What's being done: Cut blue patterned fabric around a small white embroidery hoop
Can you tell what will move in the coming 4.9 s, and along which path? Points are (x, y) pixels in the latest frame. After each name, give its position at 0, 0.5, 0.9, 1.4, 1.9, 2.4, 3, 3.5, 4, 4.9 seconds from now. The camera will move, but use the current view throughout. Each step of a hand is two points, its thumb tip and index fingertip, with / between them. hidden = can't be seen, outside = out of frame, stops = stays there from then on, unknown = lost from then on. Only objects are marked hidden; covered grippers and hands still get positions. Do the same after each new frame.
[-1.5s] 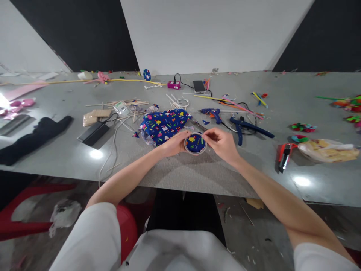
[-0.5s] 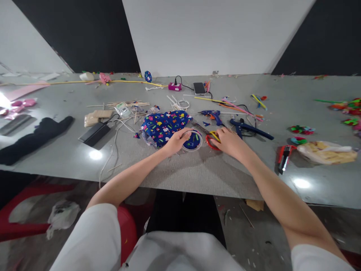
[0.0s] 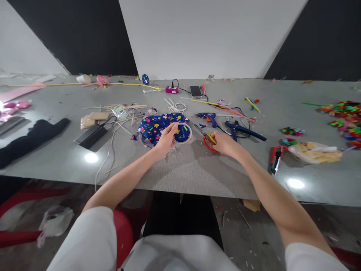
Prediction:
small white embroidery hoop: (182, 133) (180, 132) (178, 131) (180, 135) (179, 136) (180, 137) (180, 138) (180, 140) (180, 137) (190, 144)
small round piece of blue patterned fabric: (182, 133) (180, 132) (178, 131) (181, 136) (180, 137) (180, 138) (180, 139) (181, 140) (181, 138) (190, 144)
scissors with red and yellow handles: (206, 137) (204, 136) (204, 142) (203, 143) (203, 143) (203, 143) (204, 144) (204, 144) (212, 137) (206, 134)
right hand: (211, 145)/(211, 141) (200, 141)/(206, 141) (195, 149)/(206, 148) (195, 150)/(208, 151) (196, 149)/(211, 151) (198, 150)/(212, 151) (198, 149)/(214, 151) (199, 149)/(212, 152) (204, 139)/(215, 146) (198, 138)/(195, 143)

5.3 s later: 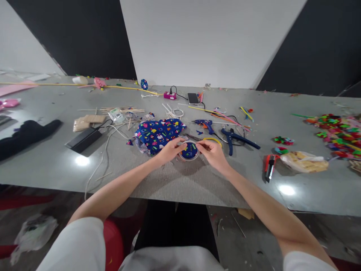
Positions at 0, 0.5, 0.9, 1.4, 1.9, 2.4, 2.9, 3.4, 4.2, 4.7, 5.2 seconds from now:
small white embroidery hoop: (189, 151) (186, 153) (187, 153) (187, 153) (187, 153) (186, 153) (187, 153) (187, 154) (184, 150) (186, 150) (216, 132)
small round piece of blue patterned fabric: (189, 151) (186, 153) (187, 153) (187, 153) (187, 153) (186, 152) (188, 153) (187, 153) (184, 141) (179, 132) (180, 138)
left hand: (188, 145)/(189, 145) (184, 162)/(191, 150) (185, 155)/(187, 146) (184, 159)/(187, 147) (183, 159)/(186, 147) (183, 158)/(186, 148) (184, 151)/(186, 147) (181, 148)/(179, 152) (179, 135)/(177, 140) (172, 129)/(172, 133) (174, 131)/(173, 135)
right hand: (196, 145)/(194, 146) (195, 162)/(192, 161) (196, 150)/(195, 151) (193, 151)/(198, 155) (193, 154)/(193, 155) (190, 162)/(190, 165) (193, 151)/(193, 150) (194, 149)/(197, 152) (187, 157)/(189, 142) (189, 157)/(189, 156) (209, 136)/(210, 133)

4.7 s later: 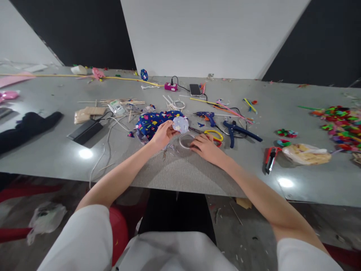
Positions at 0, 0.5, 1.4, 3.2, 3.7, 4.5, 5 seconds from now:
small white embroidery hoop: (187, 142) (218, 124) stops
small round piece of blue patterned fabric: (180, 124) (181, 130) (191, 139) (188, 137) (189, 136) (195, 133) (187, 132)
left hand: (173, 121)/(173, 125) (175, 123)/(174, 127) (192, 138)/(189, 136) (187, 137)/(187, 133) (188, 137)/(187, 133) (196, 136)/(192, 134) (189, 129)/(187, 133)
right hand: (190, 149)/(190, 148) (211, 128)/(212, 125) (195, 137)/(197, 136) unknown

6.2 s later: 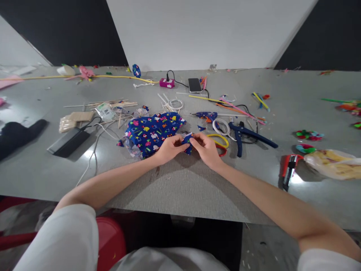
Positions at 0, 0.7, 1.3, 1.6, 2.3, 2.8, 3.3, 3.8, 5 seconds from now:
left hand: (190, 144)/(183, 147) (189, 142)/(182, 149) (189, 143)/(184, 148) (190, 144)/(185, 147) (187, 140)/(185, 140) (187, 143)/(187, 144) (187, 142)/(186, 143) (182, 142)/(187, 138) (187, 140)/(183, 145)

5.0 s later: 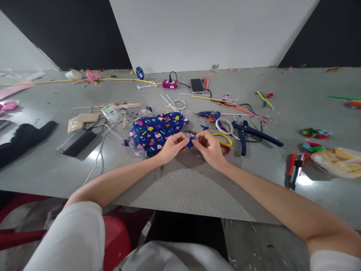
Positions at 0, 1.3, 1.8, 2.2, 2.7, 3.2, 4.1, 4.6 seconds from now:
left hand: (191, 139)/(187, 144) (187, 139)/(193, 134) (189, 142)/(195, 140) (193, 140)/(188, 133) (187, 137)/(185, 136) (187, 138)/(186, 143) (194, 143)/(192, 137) (193, 142)/(192, 138)
right hand: (194, 140)/(196, 141) (187, 147)/(193, 141) (196, 140)/(199, 141) (199, 136)/(197, 134) (197, 137)/(196, 138) (201, 139)/(199, 141) (197, 139)/(195, 144) (195, 138)/(194, 134)

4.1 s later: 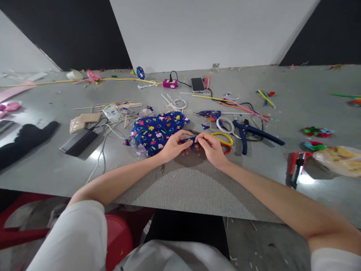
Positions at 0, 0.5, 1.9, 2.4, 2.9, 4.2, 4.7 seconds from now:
small round piece of blue patterned fabric: (193, 142) (193, 141) (194, 135) (195, 135) (195, 137) (190, 132) (189, 132)
left hand: (195, 142)/(193, 136) (194, 141)/(193, 137) (192, 135)/(192, 136) (192, 135)/(192, 135) (191, 136)/(193, 135) (188, 134)/(183, 138) (185, 131)/(185, 136)
right hand: (198, 138)/(196, 143) (196, 137)/(195, 134) (192, 88)/(205, 78) unknown

